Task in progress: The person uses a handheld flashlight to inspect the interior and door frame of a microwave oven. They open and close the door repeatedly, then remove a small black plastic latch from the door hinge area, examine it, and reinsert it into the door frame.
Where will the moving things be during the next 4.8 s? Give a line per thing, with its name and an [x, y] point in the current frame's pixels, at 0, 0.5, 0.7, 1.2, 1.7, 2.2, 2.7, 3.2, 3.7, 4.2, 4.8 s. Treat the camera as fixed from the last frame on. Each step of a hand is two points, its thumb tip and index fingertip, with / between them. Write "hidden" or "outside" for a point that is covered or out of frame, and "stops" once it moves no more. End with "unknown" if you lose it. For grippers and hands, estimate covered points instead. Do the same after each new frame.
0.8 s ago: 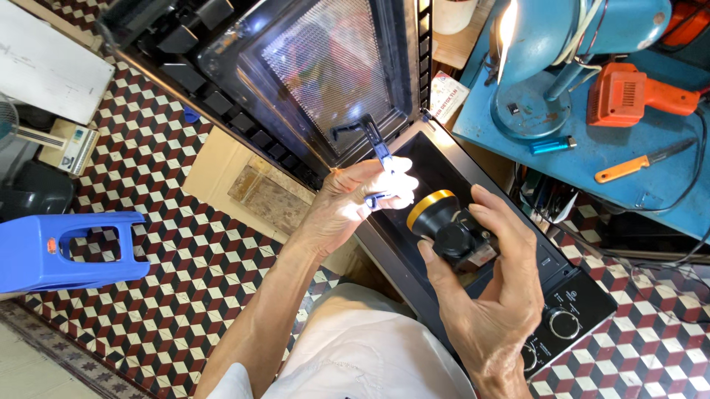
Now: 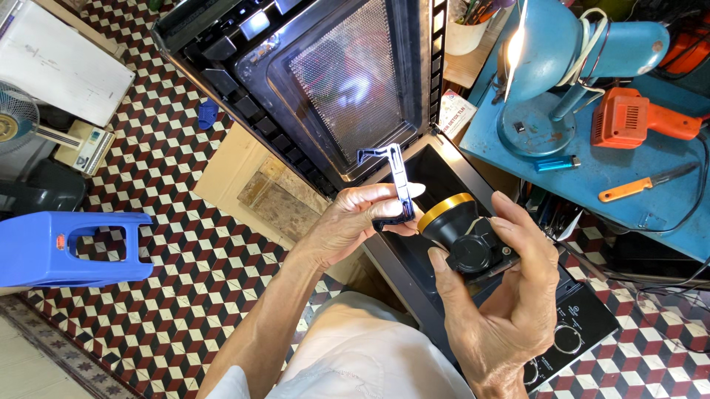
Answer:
black flashlight with gold rim: [463, 238] [473, 210] [490, 186] [378, 157] [350, 161] [371, 155] [370, 105] [390, 41] [416, 26] [430, 59] [372, 86]
black plastic door latch: [399, 183] [396, 159] [359, 151] [125, 93] outside outside outside outside [187, 8] [307, 64] [271, 71]
left hand: [399, 205]/[419, 189] [386, 181]/[392, 167] [349, 176]/[351, 165] [107, 121]/[132, 126] outside outside outside/[122, 0] outside/[149, 12] [149, 27]/[183, 40] [300, 82]/[271, 76] [257, 79]/[234, 75]
right hand: [434, 255]/[502, 219] [438, 224]/[519, 190] [444, 200]/[546, 161] [344, 178]/[422, 126] [316, 172]/[388, 139] [334, 158]/[412, 153] [335, 121]/[414, 78] [354, 74]/outside [378, 59]/outside [392, 85]/[474, 8] [341, 111]/[398, 50]

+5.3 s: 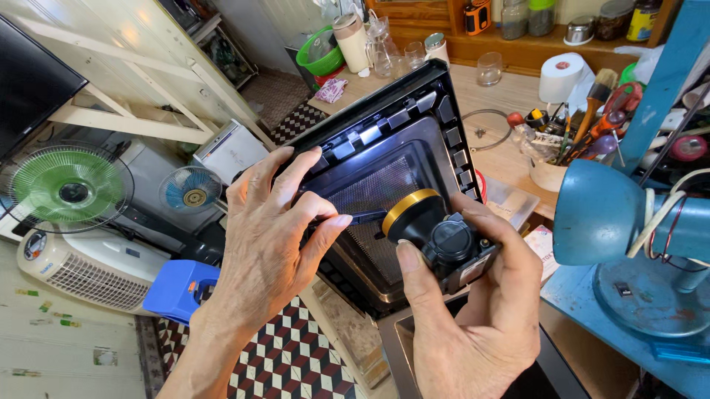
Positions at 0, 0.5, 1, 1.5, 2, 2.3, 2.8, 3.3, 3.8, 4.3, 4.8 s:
black flashlight with gold rim: [439, 236] [495, 198] [475, 214] [463, 234] [468, 278] [485, 281] [467, 322] [440, 295] [449, 276] [437, 285] [430, 267]
black plastic door latch: [355, 219] [369, 210] [378, 200] [358, 206] [353, 192] [348, 181] [407, 214] [396, 183] [413, 143] [412, 141] [416, 134]
left hand: [344, 226]/[329, 217] [367, 219]/[350, 215] [382, 205]/[358, 202] [354, 224]/[336, 202] [328, 228]/[345, 195] [335, 233]/[342, 180] [372, 255]/[394, 237] [355, 221]/[385, 206] [377, 185]/[400, 170] [376, 186]/[393, 161] [377, 180]/[393, 156]
right hand: [405, 253]/[474, 211] [450, 216]/[546, 173] [438, 233]/[512, 179] [423, 254]/[506, 199] [428, 297]/[514, 242] [443, 297]/[533, 244] [433, 334]/[507, 301] [410, 308]/[479, 264] [419, 294]/[494, 241] [406, 296]/[473, 246] [400, 280]/[460, 230]

